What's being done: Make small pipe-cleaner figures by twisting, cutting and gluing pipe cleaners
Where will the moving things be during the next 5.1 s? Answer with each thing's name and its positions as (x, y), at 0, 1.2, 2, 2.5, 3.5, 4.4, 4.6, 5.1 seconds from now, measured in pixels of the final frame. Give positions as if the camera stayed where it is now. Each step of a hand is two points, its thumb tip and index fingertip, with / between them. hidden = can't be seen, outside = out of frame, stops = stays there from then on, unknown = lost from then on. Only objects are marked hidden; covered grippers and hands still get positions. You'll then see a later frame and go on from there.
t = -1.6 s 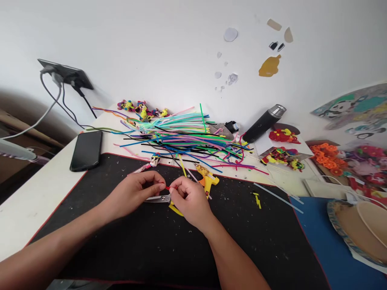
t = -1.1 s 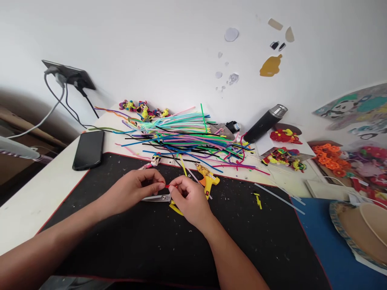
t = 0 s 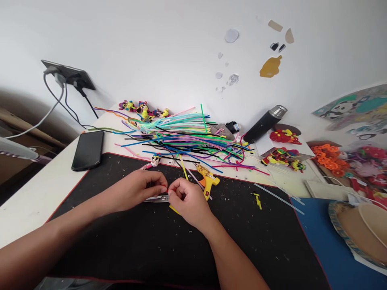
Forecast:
short red pipe cleaner piece: hidden (169, 186) (169, 185) (168, 186) (166, 190) (155, 187) stops
left hand: (168, 187)/(164, 193) (171, 186)/(166, 191) (169, 184)/(162, 190) (170, 187)/(163, 192) (166, 191)/(162, 195) (154, 186)/(148, 193) (153, 185)/(142, 192) (145, 174)/(146, 174)

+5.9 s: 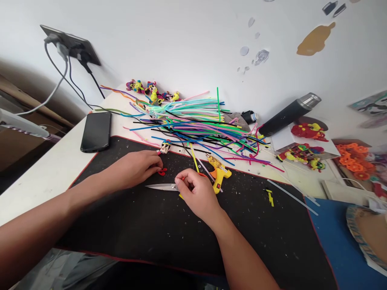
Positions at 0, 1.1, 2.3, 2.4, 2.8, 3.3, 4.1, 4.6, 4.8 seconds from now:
left hand: (160, 167)/(160, 172) (163, 166)/(164, 170) (158, 168)/(159, 172) (158, 167)/(159, 170) (159, 169)/(161, 171) (158, 167)/(162, 171) (160, 169)/(162, 173) (161, 170)/(165, 165) (159, 168)/(165, 166)

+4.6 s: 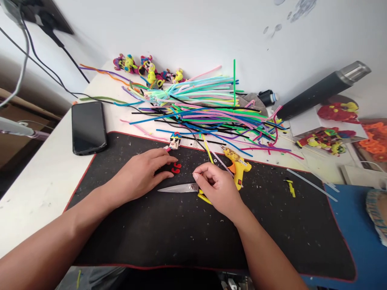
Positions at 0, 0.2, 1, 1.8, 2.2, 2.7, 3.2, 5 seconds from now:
left hand: (174, 170)/(176, 162) (172, 168)/(176, 163) (168, 162)/(174, 159) (170, 160)/(173, 159) (168, 159)/(173, 158) (168, 158)/(171, 157) (161, 151)/(165, 147) unknown
right hand: (195, 175)/(195, 178) (196, 174)/(195, 177) (196, 171)/(197, 174) (197, 168)/(199, 172) (197, 167)/(199, 171) (198, 167)/(199, 171) (192, 181)/(189, 182) (309, 194)/(304, 197)

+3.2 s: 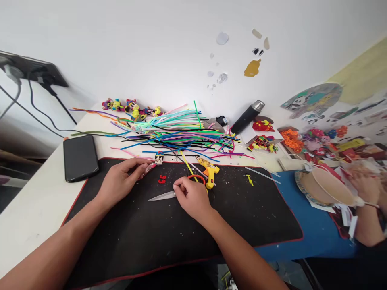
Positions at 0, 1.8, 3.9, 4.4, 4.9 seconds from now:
short yellow pipe cleaner piece: (249, 179) (249, 179) (247, 180) (245, 181) (223, 189)
right hand: (175, 187)/(174, 188) (257, 180)/(258, 184) (247, 186)/(243, 190) (246, 182)/(246, 186) (224, 189)/(225, 193)

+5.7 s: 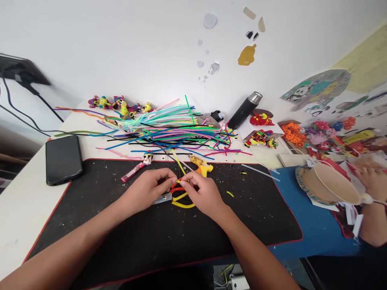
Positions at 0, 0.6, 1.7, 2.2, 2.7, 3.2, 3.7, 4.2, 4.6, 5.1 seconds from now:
short yellow pipe cleaner piece: (178, 181) (177, 178) (132, 140) (82, 125) (97, 130) (96, 130) (134, 142) (158, 145) (164, 141) (181, 146)
pink lighter: (133, 172) (133, 172) (133, 172) (133, 172) (133, 172) (121, 176) (160, 150) (168, 156) (168, 156) (179, 157)
left hand: (178, 178)/(173, 187) (175, 178)/(173, 185) (133, 144)/(128, 153) (87, 131)/(81, 138) (95, 134)/(92, 141) (92, 133)/(91, 142) (131, 145)/(129, 152) (158, 145)/(154, 153) (165, 140)/(161, 148) (183, 145)/(177, 153)
right hand: (183, 182)/(183, 184) (179, 178)/(178, 182) (195, 176)/(195, 180) (198, 161)/(199, 167) (131, 172)/(133, 173) (123, 177)/(126, 178) (157, 143)/(158, 146) (174, 150)/(174, 153) (175, 155)/(175, 157) (175, 158)/(174, 162)

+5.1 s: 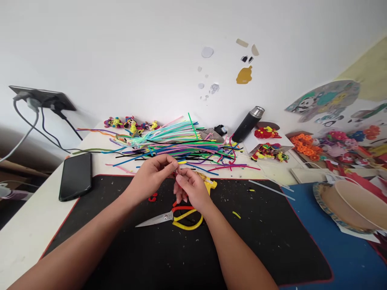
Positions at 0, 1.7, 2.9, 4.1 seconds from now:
short yellow pipe cleaner piece: (181, 163) (180, 164) (184, 174) (181, 172)
pink lighter: (180, 174) hidden (188, 180) (187, 181)
left hand: (182, 163)/(177, 171) (179, 163)/(171, 172) (184, 174)/(180, 179) (185, 179)/(175, 183)

